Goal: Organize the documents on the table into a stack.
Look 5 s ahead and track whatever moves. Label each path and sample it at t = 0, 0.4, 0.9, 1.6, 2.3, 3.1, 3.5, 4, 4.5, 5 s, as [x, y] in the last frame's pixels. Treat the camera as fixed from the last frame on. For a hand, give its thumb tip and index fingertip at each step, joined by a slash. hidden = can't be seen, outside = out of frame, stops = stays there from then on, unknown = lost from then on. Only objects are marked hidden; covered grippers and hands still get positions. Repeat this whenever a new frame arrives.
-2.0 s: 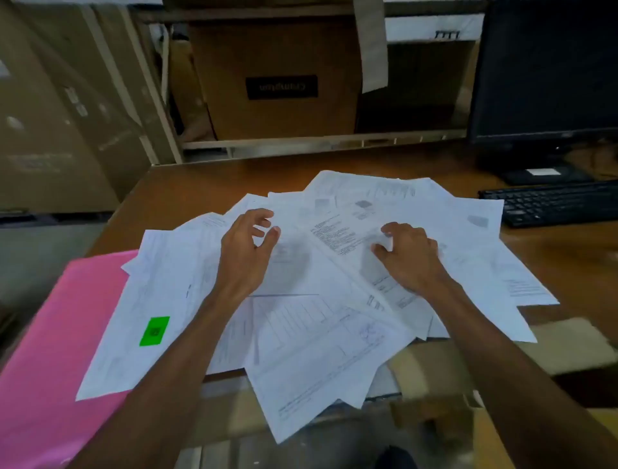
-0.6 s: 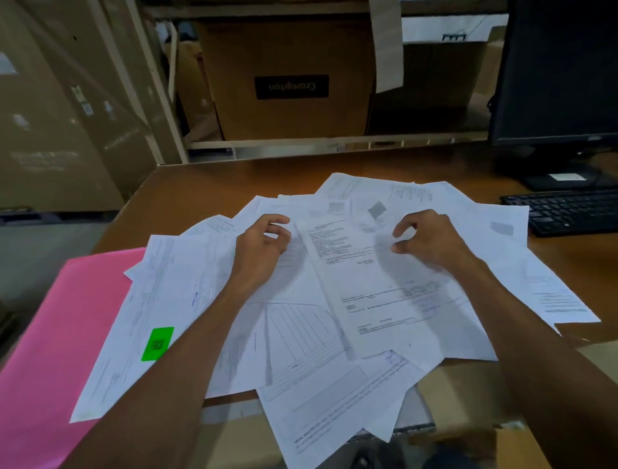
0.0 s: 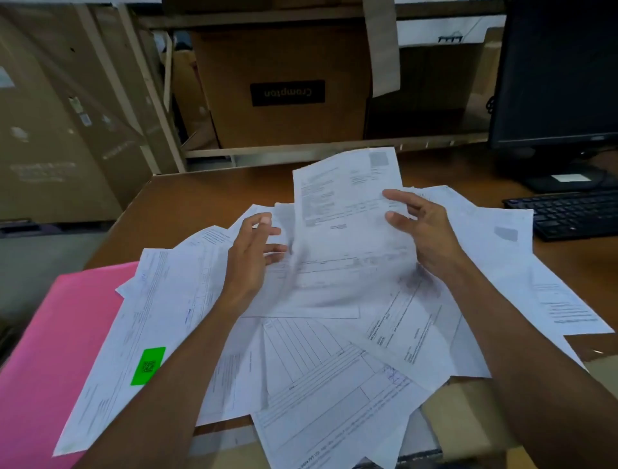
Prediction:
printed invoice sheet with corner QR code: [350, 227] [331, 229] [247, 248] [262, 258] [273, 250] [286, 261] [251, 297] hidden hidden hidden
lightly printed sheet with text lines: [290, 290] [290, 290] [290, 290] [356, 256] [352, 270] [440, 135] [308, 259] [290, 281] [279, 281] [260, 290]
signed invoice sheet with corner QR code: [410, 314] [410, 314] [410, 314] [410, 314] [410, 314] [410, 314] [410, 314] [410, 314] [408, 299] [409, 242]
left hand: [264, 219]/[269, 214] [278, 222]/[254, 202] [224, 239]/[217, 214] [234, 239]/[232, 227] [243, 242]/[238, 215] [251, 252]/[250, 225] [245, 223]/[265, 227] [256, 252]/[233, 211] [247, 256]/[242, 223] [247, 253]/[243, 224]
right hand: [387, 214]/[385, 193] [374, 217]/[373, 197] [423, 210]/[418, 196] [347, 259]/[347, 236] [373, 254]/[395, 225] [433, 201]/[446, 170] [349, 251]/[349, 214] [329, 245]/[326, 217] [378, 260]/[373, 242] [429, 222]/[422, 203]

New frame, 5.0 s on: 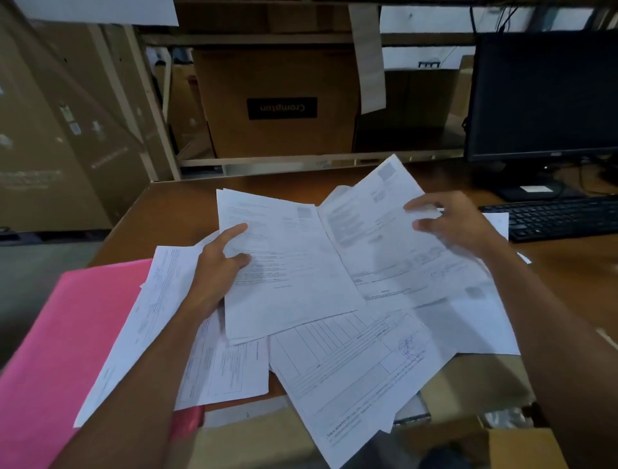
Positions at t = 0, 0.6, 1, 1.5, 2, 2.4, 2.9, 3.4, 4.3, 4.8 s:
lightly printed sheet with text lines: [283, 261] [264, 286] hidden hidden hidden hidden hidden hidden hidden hidden
signed invoice sheet with corner QR code: [398, 237] [319, 238] [302, 261] [300, 256] [311, 259] stops
invoice sheet with blank back: [457, 239] [457, 239] [457, 239] [442, 249] [427, 255] [417, 259] [417, 263] [409, 165] [413, 246] [403, 247]
left hand: [249, 251]/[246, 224] [251, 234]/[256, 224] [273, 261]/[245, 209] [259, 260]/[261, 226] [262, 261]/[265, 227] [265, 262]/[268, 226] stops
right hand: [414, 223]/[408, 206] [356, 235]/[352, 215] [337, 241]/[337, 224] [373, 259]/[392, 237] [394, 261]/[400, 240] [395, 255]/[417, 237] [413, 261]/[425, 244] [435, 212]/[432, 159] [370, 264]/[388, 247] [412, 236]/[412, 225]

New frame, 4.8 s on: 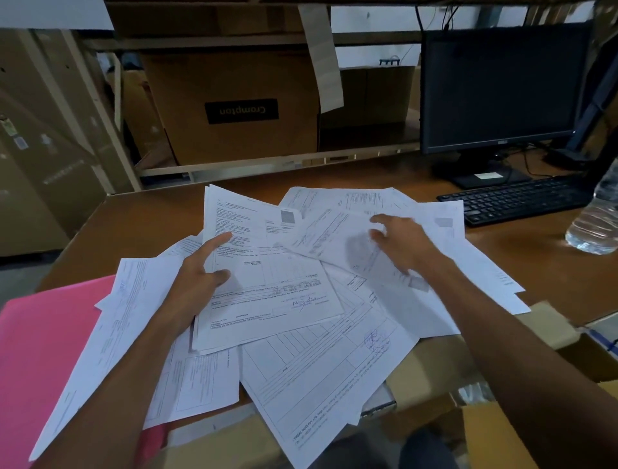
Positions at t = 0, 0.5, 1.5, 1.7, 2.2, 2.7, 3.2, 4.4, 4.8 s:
signed invoice sheet with corner QR code: [263, 266] [261, 265] [261, 265] [262, 266] [214, 314] hidden hidden hidden hidden
invoice sheet with blank back: [357, 242] [381, 251] [368, 247] [373, 190] [272, 259] [266, 261] [257, 256] stops
sheet with central QR code: [444, 283] [444, 283] [444, 283] [444, 283] [444, 283] [447, 269] [473, 271] [460, 246] [460, 246]
printed form with table and handwriting: [333, 200] [333, 200] [333, 200] [333, 200] [333, 200] [333, 200] [333, 200] [334, 219] [336, 216]
left hand: [231, 270]/[232, 234] [230, 269]/[230, 234] [229, 267]/[229, 233] [228, 267]/[230, 234] [219, 233]/[222, 225] [229, 264]/[228, 224] [220, 261]/[223, 230] stops
right hand: [374, 229]/[374, 219] [393, 246]/[367, 227] [389, 243]/[388, 233] [405, 190]/[403, 170] [316, 241]/[310, 221] [363, 242]/[373, 227] [375, 233]/[383, 226] [351, 232]/[390, 221] [353, 234]/[358, 204]

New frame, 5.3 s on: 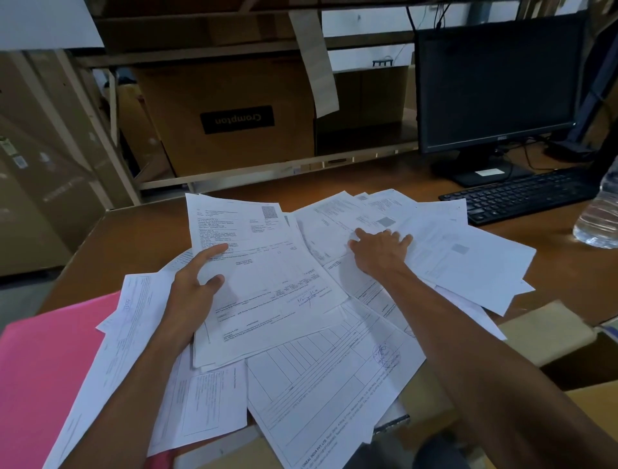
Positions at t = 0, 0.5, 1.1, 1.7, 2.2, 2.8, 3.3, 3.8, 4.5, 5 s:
invoice sheet with blank back: [259, 271] [259, 270] [257, 272] [235, 295] hidden hidden hidden hidden hidden hidden
printed invoice sheet with corner QR code: [372, 220] [328, 215] [345, 154] [295, 242] [264, 273] [268, 271] [265, 274] [265, 273] [250, 273] hidden
sheet with central QR code: [464, 253] [464, 253] [464, 253] [464, 253] [464, 253] [379, 256] [382, 257] [382, 205] [340, 250] [267, 256]
left hand: [223, 274]/[227, 245] [223, 274]/[226, 246] [222, 271]/[220, 242] [216, 255]/[223, 241] [234, 272]/[199, 224] [229, 275]/[234, 248] [227, 273]/[231, 246] [226, 272]/[229, 245] [225, 270]/[231, 245] [237, 277]/[226, 239]
right hand: [355, 252]/[361, 235] [355, 239]/[350, 210] [374, 170]/[386, 142] [333, 229]/[329, 212] [345, 229]/[358, 224] [366, 235]/[375, 236] [403, 242]/[410, 237] [425, 211]/[420, 199] [379, 236]/[371, 223] [307, 262]/[301, 246]

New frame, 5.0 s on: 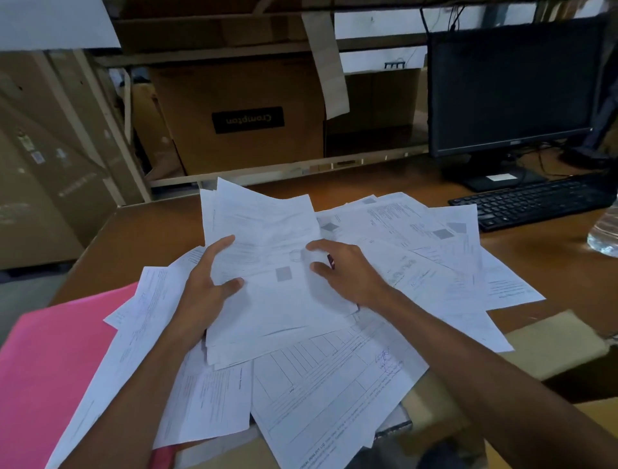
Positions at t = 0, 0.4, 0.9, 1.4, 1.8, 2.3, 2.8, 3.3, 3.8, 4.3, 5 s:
signed invoice sheet with corner QR code: [391, 266] [374, 268] [382, 223] [346, 207] [289, 268] [281, 268] [281, 270] [283, 269] [283, 268] [271, 266] [271, 267]
printed invoice sheet with corner QR code: hidden hidden hidden hidden hidden hidden hidden hidden [326, 208] [321, 211] [381, 130]
left hand: [242, 276]/[233, 238] [230, 276]/[227, 240] [230, 276]/[227, 240] [231, 273]/[230, 236] [241, 247]/[231, 233] [242, 277]/[241, 238] [243, 279]/[242, 240] [243, 278]/[244, 240] [244, 279]/[243, 241] [233, 276]/[230, 239] [234, 275]/[234, 240]
right hand: [313, 263]/[308, 247] [372, 252]/[381, 237] [429, 225]/[413, 217] [389, 224]/[384, 206] [333, 262]/[325, 243] [390, 241]/[422, 229] [391, 243]/[419, 225] [396, 252]/[397, 224] [382, 238]/[394, 225] [322, 231]/[332, 222] [388, 175]/[403, 155]

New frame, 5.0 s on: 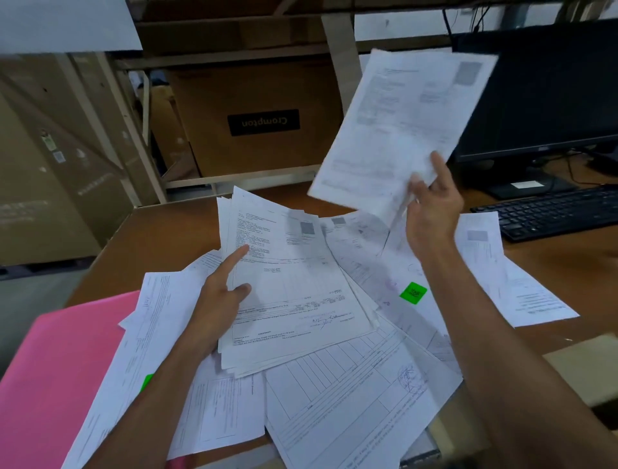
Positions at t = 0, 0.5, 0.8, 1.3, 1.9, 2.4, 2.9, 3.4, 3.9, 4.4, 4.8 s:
signed invoice sheet with corner QR code: [288, 276] [251, 314] hidden hidden hidden hidden hidden hidden hidden hidden hidden
printed invoice sheet with corner QR code: [406, 135] [310, 258] [290, 276] [292, 275] [293, 275] [294, 274] [293, 275] [294, 274] [248, 313] hidden hidden
faint landscape form with QR code: [473, 256] [473, 256] [473, 256] [441, 258] [422, 246] [422, 246] [411, 208] [437, 172] [326, 260] [322, 270] [295, 270]
left hand: [249, 281]/[250, 246] [237, 251]/[251, 245] [260, 281]/[228, 235] [255, 285]/[256, 246] [257, 285]/[257, 247] [256, 286]/[257, 248] [256, 285]/[257, 248] [255, 285]/[257, 248] [246, 253]/[250, 241] [260, 282]/[256, 251] [240, 271]/[237, 240]
right hand: [412, 182]/[427, 161] [336, 254]/[333, 236] [329, 252]/[328, 240] [405, 252]/[426, 242] [409, 245]/[428, 238] [402, 251]/[419, 229] [436, 214]/[443, 189] [464, 189]/[478, 172] [347, 247]/[348, 227] [325, 267]/[325, 237] [382, 255]/[374, 248]

